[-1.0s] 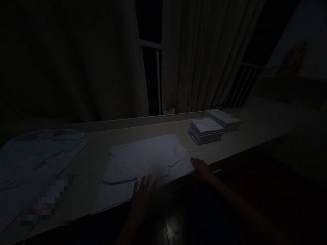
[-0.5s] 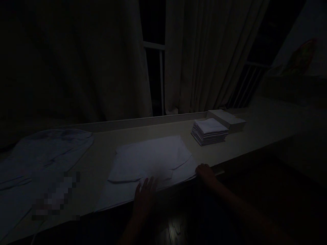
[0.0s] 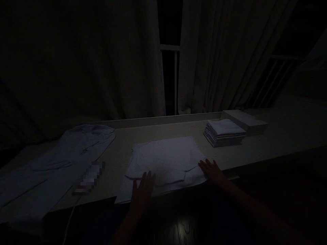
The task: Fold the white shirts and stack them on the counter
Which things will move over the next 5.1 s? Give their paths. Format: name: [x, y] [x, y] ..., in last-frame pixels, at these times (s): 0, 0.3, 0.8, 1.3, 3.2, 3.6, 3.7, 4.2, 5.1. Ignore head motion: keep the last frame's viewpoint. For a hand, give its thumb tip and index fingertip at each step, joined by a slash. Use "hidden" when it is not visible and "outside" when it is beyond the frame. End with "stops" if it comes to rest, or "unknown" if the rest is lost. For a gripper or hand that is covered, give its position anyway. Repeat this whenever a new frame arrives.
white shirt: [163, 167] [166, 166] [163, 166] [166, 166] [166, 157] [166, 157] [166, 157] [166, 156] [164, 159]
left hand: [147, 192]/[155, 176] [122, 196]/[135, 180] [118, 192]/[130, 178] [123, 189]/[132, 180] unknown
right hand: [209, 177]/[199, 165] [212, 178]/[200, 166] [210, 175]/[202, 160] [210, 173]/[200, 170] [199, 149]/[201, 150] [200, 147]/[201, 150] [201, 148]/[201, 151] [169, 153]/[169, 146] [185, 150]/[190, 144]

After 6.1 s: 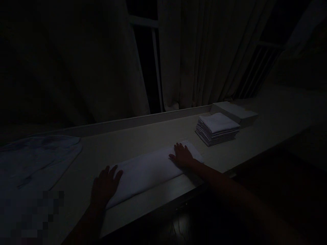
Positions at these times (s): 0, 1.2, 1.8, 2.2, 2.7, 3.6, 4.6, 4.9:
white shirt: [152, 169] [156, 169] [157, 169] [158, 169] [159, 169] [158, 167] [158, 169] [157, 170]
right hand: [171, 155]/[176, 145] [183, 151]/[189, 143] [135, 173]/[138, 161] [142, 173]/[148, 160] [190, 155]/[196, 148] [194, 155]/[199, 148] [170, 166]/[171, 155] [169, 166]/[170, 155]

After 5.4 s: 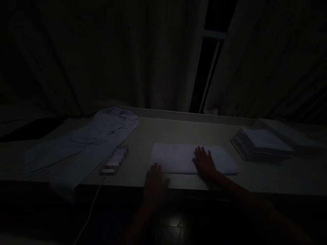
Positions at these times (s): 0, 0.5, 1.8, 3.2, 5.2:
white shirt: [190, 159] [187, 160] [186, 157] [197, 157] [187, 160]
left hand: [167, 179]/[160, 167] [167, 179]/[161, 164] [166, 173]/[155, 162] [231, 186]/[235, 174] [164, 150]/[163, 145]
right hand: [192, 160]/[193, 152] [147, 169]/[149, 160] [177, 159]/[178, 149] [219, 168]/[221, 160] [213, 150]/[219, 146]

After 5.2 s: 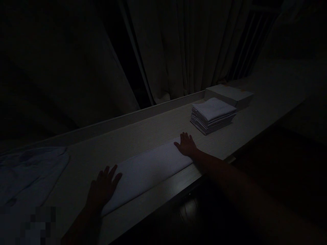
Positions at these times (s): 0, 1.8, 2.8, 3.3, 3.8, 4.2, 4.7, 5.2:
white shirt: [152, 170] hidden [151, 169] [153, 167] [152, 167] [153, 167] [150, 175] [154, 193]

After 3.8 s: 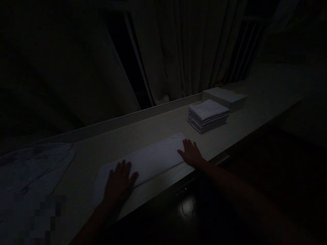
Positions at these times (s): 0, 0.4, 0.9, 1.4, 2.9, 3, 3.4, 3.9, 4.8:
white shirt: [150, 163] [151, 163] [148, 169] [152, 184] [151, 175] [151, 176] [151, 176] [153, 174] [155, 173]
left hand: [133, 176]/[129, 165] [121, 183]/[114, 172] [118, 193]/[109, 181] [94, 240]/[104, 212] [97, 199]/[96, 197] [96, 203]/[96, 200] [100, 209]/[98, 207] [116, 182]/[113, 175] [135, 176]/[117, 175]

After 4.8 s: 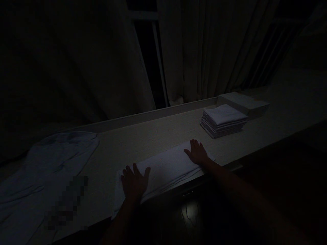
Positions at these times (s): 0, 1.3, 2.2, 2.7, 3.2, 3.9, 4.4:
left hand: [148, 169]/[133, 165] [147, 175]/[143, 162] [147, 175]/[143, 162] [148, 175]/[142, 162] [136, 170]/[125, 165] [137, 170]/[128, 162] [137, 170]/[124, 165]

